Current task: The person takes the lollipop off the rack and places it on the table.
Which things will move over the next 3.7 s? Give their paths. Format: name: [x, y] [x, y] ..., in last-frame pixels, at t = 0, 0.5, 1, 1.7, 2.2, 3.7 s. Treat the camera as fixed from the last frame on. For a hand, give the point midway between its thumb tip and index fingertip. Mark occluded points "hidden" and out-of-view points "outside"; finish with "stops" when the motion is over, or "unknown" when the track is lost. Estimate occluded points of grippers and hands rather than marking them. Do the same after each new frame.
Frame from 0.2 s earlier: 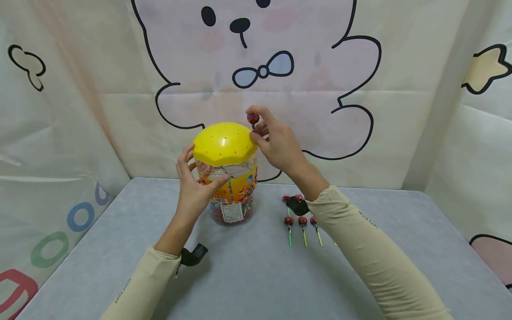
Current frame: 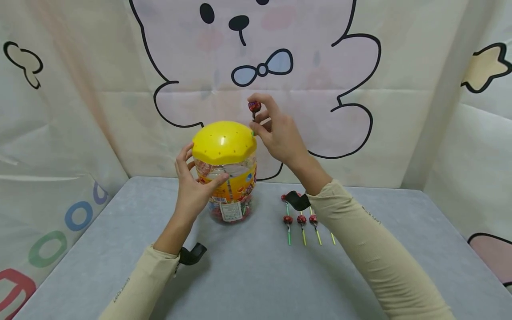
red lollipop with green stick: [254, 108] [256, 109] [267, 119] [297, 139] [314, 179] [341, 218]
right hand: [252, 113] [254, 112] [265, 121] [296, 143] [315, 184] [343, 222]

